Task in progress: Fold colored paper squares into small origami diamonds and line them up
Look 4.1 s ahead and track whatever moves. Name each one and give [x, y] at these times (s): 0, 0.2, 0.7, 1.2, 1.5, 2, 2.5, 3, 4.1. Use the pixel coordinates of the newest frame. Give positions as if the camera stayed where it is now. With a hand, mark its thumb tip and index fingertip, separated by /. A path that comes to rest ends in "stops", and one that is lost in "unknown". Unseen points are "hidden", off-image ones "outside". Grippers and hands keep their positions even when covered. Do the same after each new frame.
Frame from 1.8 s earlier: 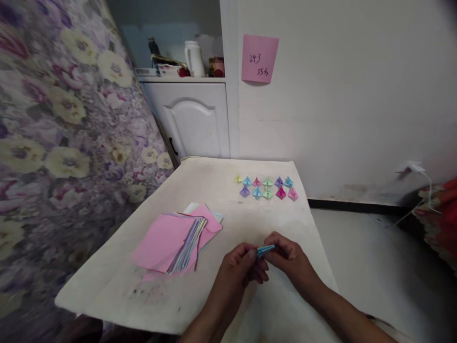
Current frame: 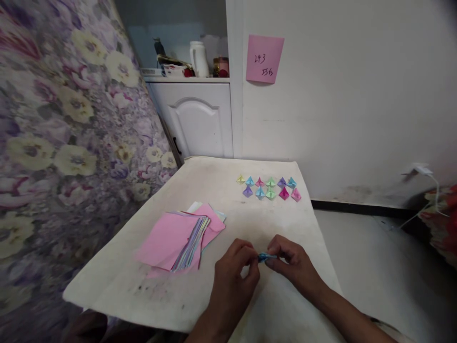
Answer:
light blue origami diamond: [264, 257] [264, 257] [262, 254] [262, 256] [261, 256] [261, 259] [257, 263] [258, 250] [259, 254]
left hand: [254, 261]/[262, 266] [254, 260]/[262, 264] [252, 254]/[253, 254] [258, 252]/[254, 251] [254, 255]/[254, 252] [255, 260]/[258, 256] [251, 265]/[257, 258] [263, 259]/[260, 252] [266, 260]/[263, 255]

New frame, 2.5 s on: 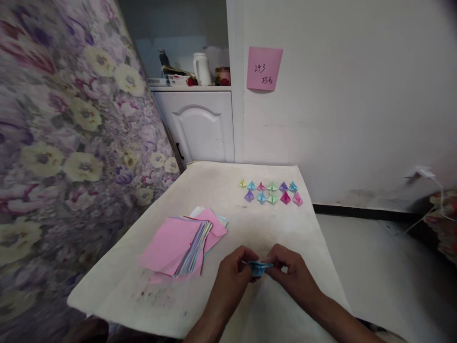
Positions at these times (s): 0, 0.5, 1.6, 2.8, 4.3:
light blue origami diamond: [259, 268] [260, 255] stops
left hand: [253, 270]/[259, 263] [266, 264]/[262, 257] [268, 265]/[265, 260] [266, 260]/[263, 264] [263, 261]/[261, 258]
right hand: [265, 267]/[268, 271] [266, 259]/[273, 263] [273, 259]/[272, 262] [278, 259]/[276, 265] [275, 262]/[273, 265]

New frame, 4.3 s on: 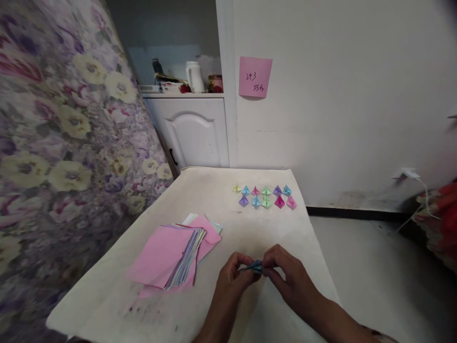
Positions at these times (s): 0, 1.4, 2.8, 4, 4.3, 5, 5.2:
light blue origami diamond: [253, 267] [252, 267] [257, 271] [263, 293] [263, 296] [257, 294] [255, 294]
left hand: [256, 269]/[254, 266] [257, 270]/[251, 269] [260, 277]/[258, 274] [251, 293]/[258, 292] [251, 291]/[256, 292] [248, 289]/[257, 293] [244, 295]/[254, 294]
right hand: [268, 269]/[266, 273] [266, 272]/[264, 273] [271, 270]/[261, 269] [274, 288]/[266, 283] [272, 286]/[267, 281] [265, 289]/[262, 293] [265, 290]/[262, 295]

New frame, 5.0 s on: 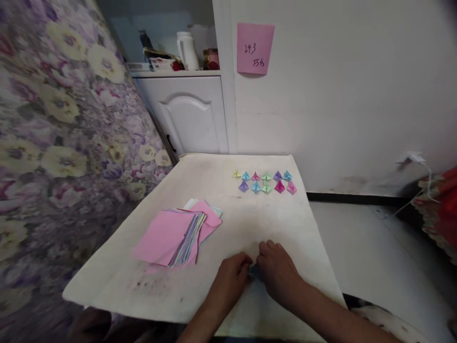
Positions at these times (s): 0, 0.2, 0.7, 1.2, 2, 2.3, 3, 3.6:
left hand: [246, 266]/[255, 270] [242, 272]/[251, 270] [252, 277]/[254, 280] [253, 279]/[259, 281] [254, 276]/[260, 281] [250, 276]/[258, 275] [246, 280]/[250, 279] [245, 279]/[249, 280]
right hand: [262, 266]/[260, 270] [262, 267]/[260, 271] [264, 267]/[262, 270] [263, 269]/[262, 270] [270, 274]/[268, 281] [281, 275]/[268, 274] [263, 268]/[263, 275] [263, 268]/[261, 272]

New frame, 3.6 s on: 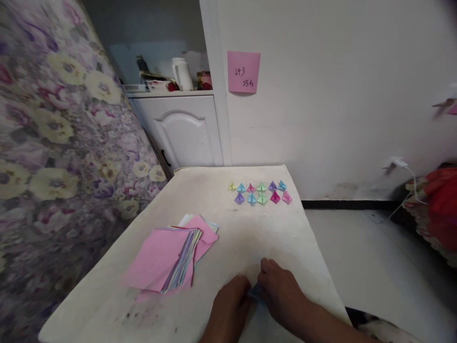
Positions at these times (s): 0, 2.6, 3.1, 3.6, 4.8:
light blue origami diamond: [256, 293] [292, 213] stops
right hand: [263, 286]/[261, 291] [271, 291]/[275, 301] [269, 299]/[274, 308] [266, 298]/[273, 306] [262, 295]/[268, 304]

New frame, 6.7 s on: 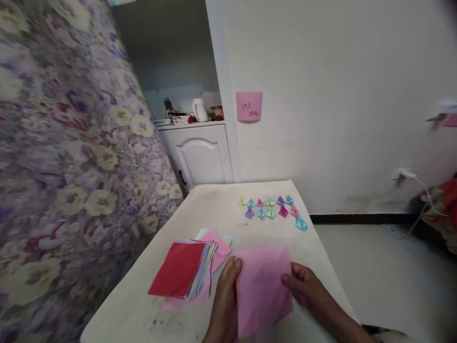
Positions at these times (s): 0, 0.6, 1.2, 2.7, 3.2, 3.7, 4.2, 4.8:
pink paper square: [264, 288] [283, 273] [279, 284] [279, 286] [278, 289] [276, 277] [282, 258] [269, 257]
right hand: [284, 278]/[278, 278] [294, 270]/[296, 271] [304, 272]/[301, 290] [284, 272]/[288, 277] [283, 277]/[287, 279] [290, 263]/[288, 255] [296, 242]/[297, 242] [286, 256]/[284, 254]

